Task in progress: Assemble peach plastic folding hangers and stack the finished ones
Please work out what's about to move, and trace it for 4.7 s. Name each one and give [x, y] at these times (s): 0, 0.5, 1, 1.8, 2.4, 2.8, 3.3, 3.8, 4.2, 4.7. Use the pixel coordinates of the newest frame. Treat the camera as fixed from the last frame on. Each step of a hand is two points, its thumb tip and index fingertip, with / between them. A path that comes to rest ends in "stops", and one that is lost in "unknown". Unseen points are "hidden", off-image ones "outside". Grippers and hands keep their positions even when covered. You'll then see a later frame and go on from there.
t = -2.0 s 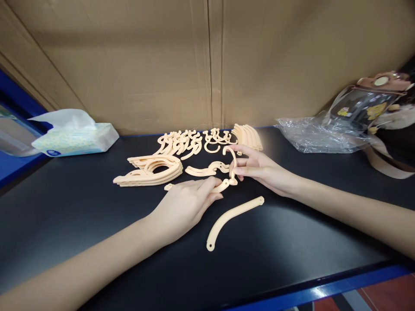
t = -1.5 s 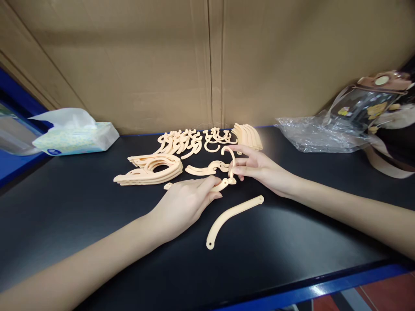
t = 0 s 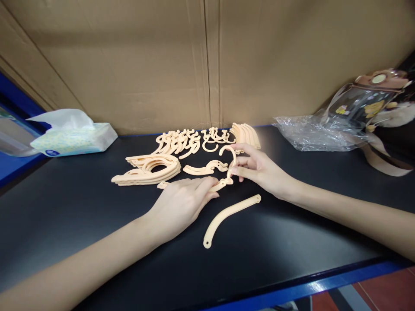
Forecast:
peach plastic hanger hook: [233, 158] [235, 156] [235, 157] [234, 159] [236, 158] [212, 155] [207, 158] [207, 157] [214, 160] [214, 163]
long peach hanger arm: [207, 189] [207, 190] [206, 191] [204, 192] [200, 194] [197, 195] [184, 209] [184, 210] [186, 211] [186, 214]
long peach hanger arm: [227, 212] [227, 212] [227, 212] [227, 212] [227, 212] [223, 215] [226, 191] [238, 188] [236, 188] [239, 195]
left hand: [217, 191]/[213, 189] [217, 191]/[212, 189] [217, 193]/[212, 191] [215, 194]/[212, 192] [211, 193]/[213, 184] [212, 191]/[209, 185] [211, 182]/[208, 185] [211, 181]/[211, 188] [212, 182]/[219, 183] [215, 189]/[215, 191]
right hand: [229, 170]/[227, 151] [229, 169]/[228, 149] [228, 170]/[228, 152] [226, 171]/[224, 153] [226, 173]/[229, 156] [225, 230]/[223, 213] [231, 190]/[224, 198] [226, 192]/[236, 196] [224, 194]/[229, 192] [222, 202]/[227, 195]

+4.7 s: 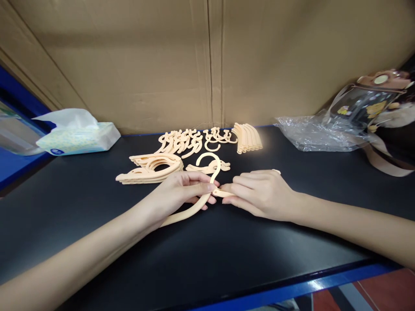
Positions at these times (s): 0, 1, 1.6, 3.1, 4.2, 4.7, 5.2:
peach plastic hanger hook: [218, 162] [226, 168] [227, 168] [224, 194] [233, 179] [236, 177] [237, 175]
long peach hanger arm: [191, 211] [196, 206] [197, 207] [180, 198] [240, 199] [241, 197] [246, 206]
long peach hanger arm: [241, 194] [243, 196] [242, 197] [237, 168] [234, 173] [235, 172] [243, 169]
left hand: [218, 187]/[219, 189] [220, 189]/[212, 212] [219, 192]/[208, 214] [226, 211]/[211, 207] [221, 205]/[220, 200] [220, 200]/[219, 192] [200, 175]/[198, 173]
right hand: [226, 199]/[230, 193] [228, 203]/[228, 197] [227, 203]/[227, 201] [234, 187]/[233, 184] [246, 171]/[237, 171] [244, 173]/[238, 172] [233, 213]/[237, 211]

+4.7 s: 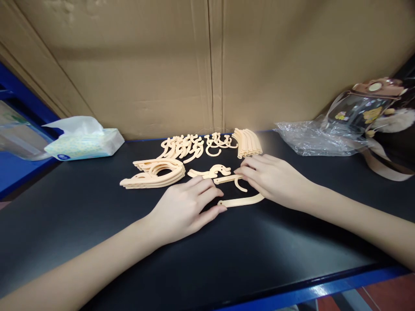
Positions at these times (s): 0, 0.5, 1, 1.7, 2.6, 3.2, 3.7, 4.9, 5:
peach plastic hanger hook: [237, 182] [238, 180] [242, 172] stops
long peach hanger arm: [243, 201] [247, 210] [246, 201] [246, 195] stops
long peach hanger arm: [236, 177] [244, 174] [250, 165] [250, 162] [246, 161] [247, 162] [246, 166] [249, 163] [249, 162]
short notched peach hanger extension: [204, 176] [204, 176] [206, 183] [203, 193] [209, 200] [210, 194] stops
left hand: [222, 205]/[221, 197] [202, 180]/[200, 178] [203, 184]/[201, 185] [201, 193]/[212, 190] [211, 198]/[209, 204] [206, 194]/[206, 201] [213, 195]/[208, 203] [214, 196]/[206, 207] [215, 197]/[205, 208]
right hand: [245, 178]/[239, 177] [234, 217]/[238, 216] [235, 206]/[237, 202] [239, 201]/[234, 196] [238, 203]/[223, 200] [237, 201]/[227, 197] [237, 203]/[230, 201] [240, 202]/[235, 199] [238, 203]/[236, 200]

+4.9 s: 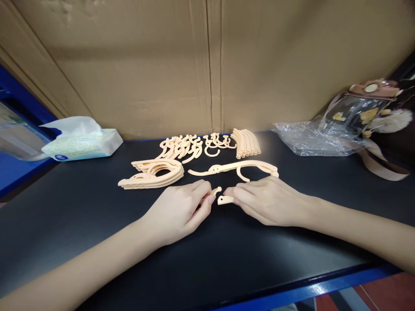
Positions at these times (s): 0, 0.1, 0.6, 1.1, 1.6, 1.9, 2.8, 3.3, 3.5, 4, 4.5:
short notched peach hanger extension: [208, 196] [208, 197] [209, 197] [209, 197] [209, 198] [209, 199] [208, 207] [208, 208] [208, 209] [206, 210] [204, 210]
left hand: [211, 196]/[204, 207] [213, 198]/[203, 208] [212, 196]/[202, 208] [212, 194]/[202, 209] [212, 197]/[203, 209] [213, 197]/[204, 211] [218, 211]/[204, 216] [217, 208]/[201, 212] [217, 209]/[200, 210] [218, 207]/[200, 211] [219, 215]/[202, 212]
right hand: [237, 202]/[233, 199] [235, 203]/[234, 200] [238, 204]/[226, 195] [238, 203]/[224, 194] [238, 202]/[225, 195] [238, 203]/[225, 197] [230, 208]/[230, 203] stops

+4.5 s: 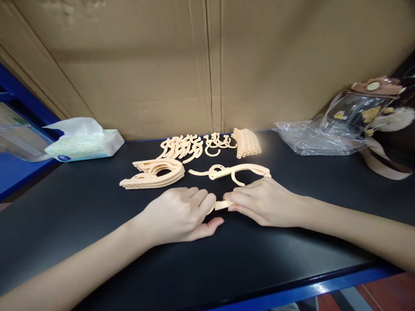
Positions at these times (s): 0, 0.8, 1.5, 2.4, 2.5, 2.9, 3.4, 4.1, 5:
peach plastic hanger hook: [233, 175] [234, 175] [228, 173] [231, 165] [231, 165] [230, 166] [225, 184] [218, 185] [215, 200]
long peach hanger arm: [242, 202] [238, 204] [236, 202] [236, 204] [236, 204] [232, 204] [227, 201] [204, 196] [193, 189]
long peach hanger arm: [240, 167] [239, 171] [234, 167] [237, 161] [237, 161] [237, 161] [230, 176] [228, 193] [216, 221]
short notched peach hanger extension: [205, 210] [202, 209] [183, 200] [223, 187] [224, 188] [228, 198] [216, 188] [213, 181] [207, 185]
short notched peach hanger extension: [208, 173] [208, 173] [208, 173] [208, 173] [208, 173] [208, 173] [208, 173] hidden [222, 172]
left hand: [220, 215]/[203, 212] [216, 210]/[209, 215] [202, 214]/[204, 219] [218, 216]/[216, 210] [217, 215]/[219, 203] [208, 210]/[223, 201] [207, 193]/[210, 190] [215, 194]/[201, 187] [207, 188]/[211, 189]
right hand: [232, 209]/[230, 203] [232, 211]/[229, 199] [243, 173]/[234, 174] [244, 170]/[239, 168] [244, 170]/[239, 168] [243, 170]/[238, 169] [241, 184]/[233, 184] [231, 210]/[225, 199] [247, 173]/[231, 173]

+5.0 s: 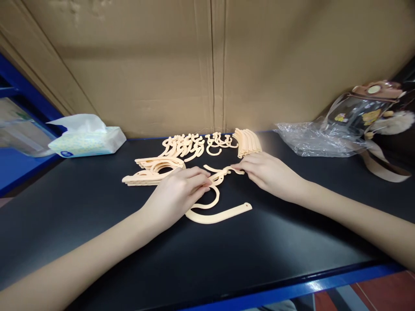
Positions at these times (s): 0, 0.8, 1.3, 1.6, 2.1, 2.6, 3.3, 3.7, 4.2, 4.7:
peach plastic hanger hook: [216, 197] [218, 187] [216, 183] [217, 185] hidden hidden hidden [218, 177] [218, 179] [219, 181]
long peach hanger arm: [195, 187] [202, 177] [201, 175] [202, 174] [203, 173] [205, 172] [207, 172] [208, 172] stops
long peach hanger arm: [217, 218] [220, 208] [218, 206] [219, 206] [220, 204] [221, 192] [220, 192] [221, 192] [221, 193] [222, 195]
short notched peach hanger extension: [209, 182] [215, 175] [214, 172] [214, 170] [214, 170] [214, 168] [216, 168] [217, 168] [219, 169] [220, 171]
short notched peach hanger extension: [224, 170] [258, 189] [259, 183] [259, 176] [251, 172] [253, 181] [252, 181] [254, 182] [255, 184] [257, 189]
left hand: [209, 185]/[212, 187] [204, 176]/[209, 180] [204, 174]/[210, 178] [223, 190]/[223, 186] [232, 207]/[225, 206] [231, 195]/[223, 197] [231, 193]/[227, 193] [229, 194]/[228, 202] [230, 197]/[229, 203] [231, 197]/[227, 206]
right hand: [248, 172]/[232, 172] [248, 195]/[260, 197] [251, 192]/[259, 190] [249, 185]/[257, 184] [248, 174]/[246, 183] [247, 180]/[255, 193] [244, 184]/[257, 195] [240, 187]/[258, 195] [242, 189]/[258, 195] [245, 192]/[256, 191]

